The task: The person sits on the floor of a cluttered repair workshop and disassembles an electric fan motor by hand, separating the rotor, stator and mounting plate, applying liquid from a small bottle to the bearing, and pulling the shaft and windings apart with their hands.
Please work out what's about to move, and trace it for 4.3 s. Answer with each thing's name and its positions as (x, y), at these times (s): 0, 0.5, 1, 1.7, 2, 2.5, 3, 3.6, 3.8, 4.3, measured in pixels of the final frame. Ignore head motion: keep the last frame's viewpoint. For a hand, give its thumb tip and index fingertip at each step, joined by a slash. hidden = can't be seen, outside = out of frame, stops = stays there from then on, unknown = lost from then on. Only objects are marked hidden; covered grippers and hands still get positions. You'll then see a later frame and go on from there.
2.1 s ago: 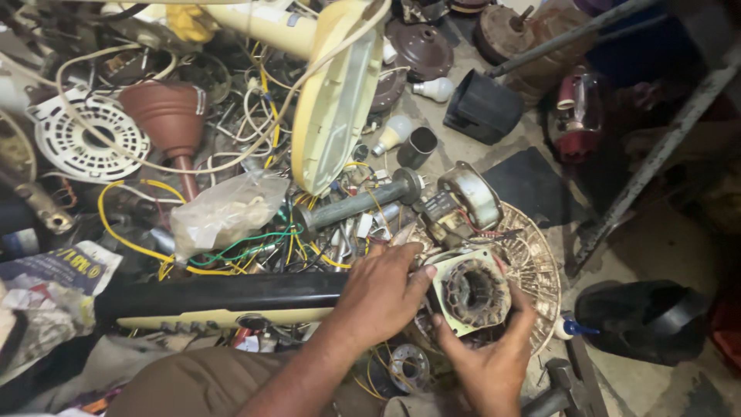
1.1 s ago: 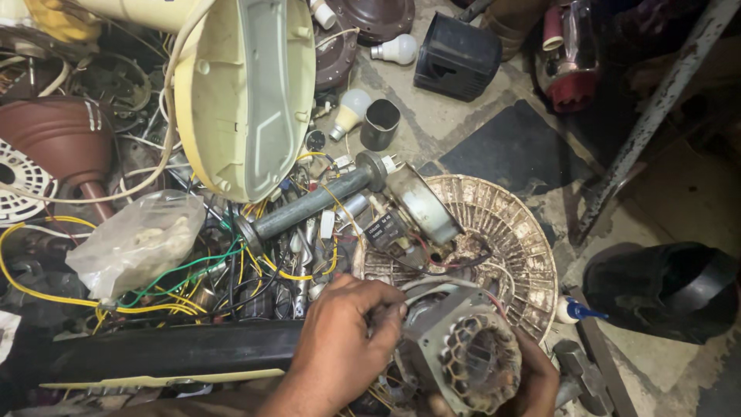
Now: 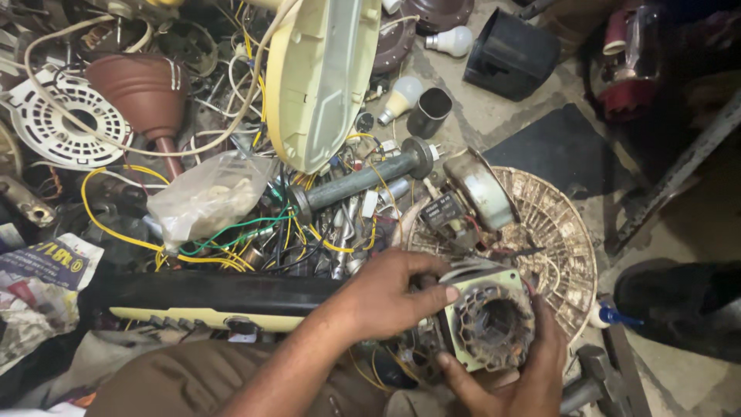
fan motor stator with square metal housing: (486, 321) (484, 316) (481, 306) stops
metal rotor with long shaft: hidden outside outside (354, 416) (344, 396) (326, 293) (367, 275) (386, 286) stops
small white oil bottle with blue nozzle: (603, 315) (603, 315) (603, 315) (603, 315) (603, 315) (677, 323) (479, 388) (457, 380) (459, 376) (545, 382)
left hand: (448, 290)/(444, 274) (442, 283)/(440, 272) (427, 250)/(429, 232) outside outside (349, 387)/(339, 309) (349, 287)/(366, 270) (366, 297)/(386, 278) (364, 297)/(387, 276) (364, 295)/(381, 284)
right hand: (451, 360)/(541, 303) (532, 333)/(509, 329) (539, 320)/(523, 316) (597, 318)/(619, 299) (551, 303)/(583, 271) (659, 322)/(659, 306) (511, 402)/(495, 354) (502, 381)/(467, 340) (507, 384)/(471, 343) (565, 396)/(570, 343)

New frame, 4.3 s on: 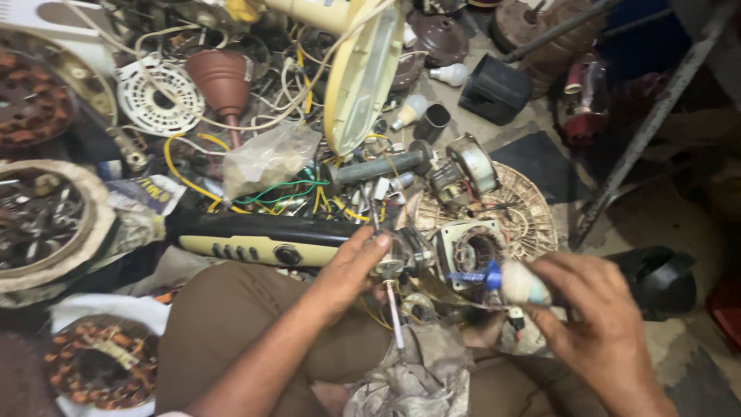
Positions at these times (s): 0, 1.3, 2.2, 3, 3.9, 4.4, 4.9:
metal rotor with long shaft: (387, 257) (363, 267) (364, 267) (353, 264) (420, 287) (475, 346) (552, 341)
small white oil bottle with blue nozzle: (515, 281) (529, 264) (527, 262) (574, 263) (544, 283) (557, 283) (557, 283)
left hand: (384, 239)/(395, 240) (372, 242)/(388, 248) (372, 242)/(388, 247) (368, 239)/(377, 243) (469, 302)/(447, 241) (493, 383)/(499, 299) (444, 304)/(441, 216)
right hand: (531, 310)/(533, 262) (548, 293)/(541, 251) (546, 291)/(539, 248) (556, 268)/(580, 260) (527, 299)/(541, 274) (474, 359)/(468, 323) (610, 325)/(555, 316)

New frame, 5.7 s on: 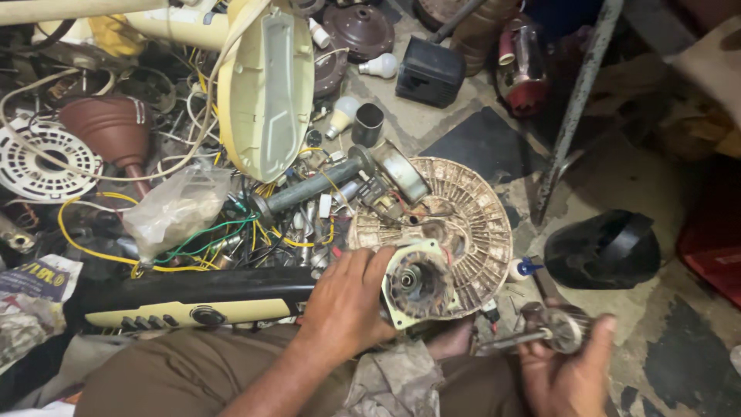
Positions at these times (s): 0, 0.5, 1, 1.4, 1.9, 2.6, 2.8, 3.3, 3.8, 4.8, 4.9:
fan motor stator with square metal housing: (415, 284) (398, 316) (395, 319) (395, 318) (397, 318) stops
metal rotor with long shaft: (560, 329) (509, 327) (434, 325) (422, 331) (419, 329) (410, 320) (411, 319) (405, 318) (401, 316) stops
left hand: (393, 328)/(390, 244) (371, 355)/(376, 274) (374, 359)/(380, 275) (382, 359)/(380, 276) (383, 362)/(381, 276) (374, 362)/(381, 278) (379, 360)/(382, 277) (373, 360)/(381, 279) (372, 359)/(382, 276) (375, 351)/(381, 272) (376, 352)/(381, 272)
right hand: (617, 315)/(552, 301) (492, 345)/(531, 286) (416, 358)/(437, 290) (407, 370)/(422, 301) (411, 362)/(431, 293) (417, 356)/(422, 289) (420, 350)/(423, 279) (436, 326)/(436, 309) (421, 320)/(427, 312) (420, 343)/(428, 311) (410, 323)/(429, 310)

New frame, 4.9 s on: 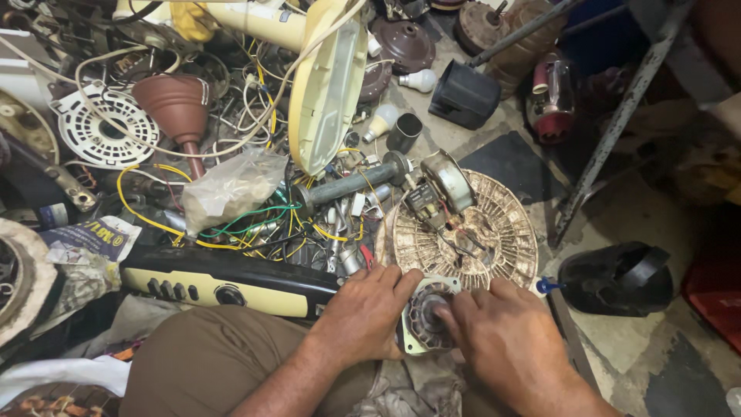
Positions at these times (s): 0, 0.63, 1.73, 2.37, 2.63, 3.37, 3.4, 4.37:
fan motor stator with square metal housing: (430, 314) (430, 317) (424, 308) (422, 289) stops
metal rotor with long shaft: (434, 312) (436, 315) (429, 306) (426, 286) stops
left hand: (401, 349)/(416, 273) (397, 353)/(418, 274) (409, 346)/(411, 269) (398, 324)/(407, 248) (393, 323)/(406, 247) (403, 333)/(397, 239) stops
right hand: (442, 324)/(461, 314) (468, 349)/(450, 326) (458, 344)/(450, 304) (432, 293)/(452, 288) (463, 348)/(441, 293) (447, 343)/(443, 285) (442, 333)/(443, 282) unknown

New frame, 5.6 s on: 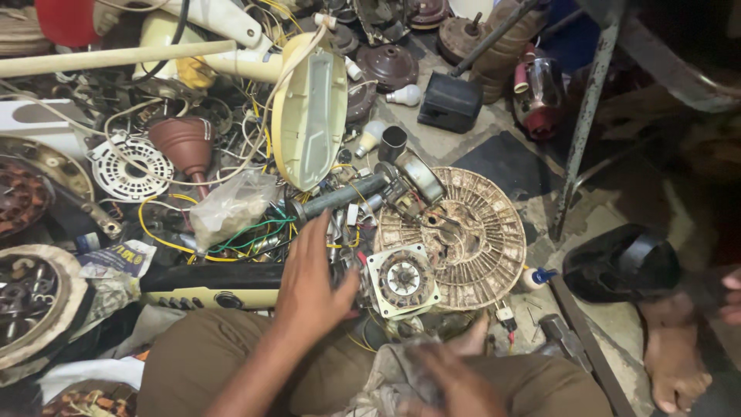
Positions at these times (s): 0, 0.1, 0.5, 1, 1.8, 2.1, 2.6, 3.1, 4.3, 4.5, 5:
dirty grey cloth rag: (396, 380) (402, 378) (399, 386) (418, 376) (393, 369) (390, 367) (399, 352) (387, 355) (393, 353) (394, 354) (406, 345)
left hand: (356, 269)/(325, 214) (361, 246)/(338, 200) (386, 284)/(388, 269) (390, 276)/(397, 265) (390, 325)/(385, 247) (388, 326)/(389, 249) (391, 327)/(391, 247) (387, 324)/(392, 251) (385, 317)/(390, 247) (388, 319)/(390, 247) (389, 326)/(391, 248)
right hand: (418, 389)/(419, 351) (410, 402)/(408, 365) (425, 380)/(431, 356) (476, 331)/(470, 334) (416, 293)/(422, 271) (405, 286)/(414, 265) (433, 275)/(446, 265) (419, 290)/(422, 270) (412, 290)/(424, 274) (417, 289)/(429, 278) (447, 290)/(448, 265)

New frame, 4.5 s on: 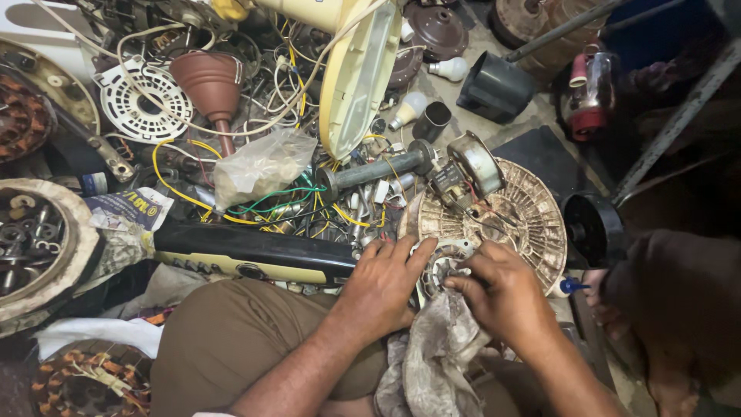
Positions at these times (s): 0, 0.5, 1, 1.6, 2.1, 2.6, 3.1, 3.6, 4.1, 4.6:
dirty grey cloth rag: (433, 354) (446, 345) (433, 351) (443, 353) (441, 350) (457, 348) (447, 347) (481, 354) (469, 358) (469, 358)
left hand: (413, 309)/(431, 237) (413, 316)/(431, 238) (409, 310)/(430, 237) (413, 317)/(432, 237) (410, 315)/(429, 236) (411, 317)/(431, 236) (409, 318)/(429, 237) (412, 318)/(429, 237) (410, 322)/(426, 237) (404, 327)/(423, 242)
right hand: (451, 284)/(466, 275) (484, 291)/(487, 264) (450, 286)/(458, 266) (476, 292)/(476, 262) (448, 287)/(447, 260) (508, 293)/(509, 282) (475, 293)/(485, 262) (567, 300)/(571, 277) (562, 324)/(567, 306) (452, 286)/(454, 270)

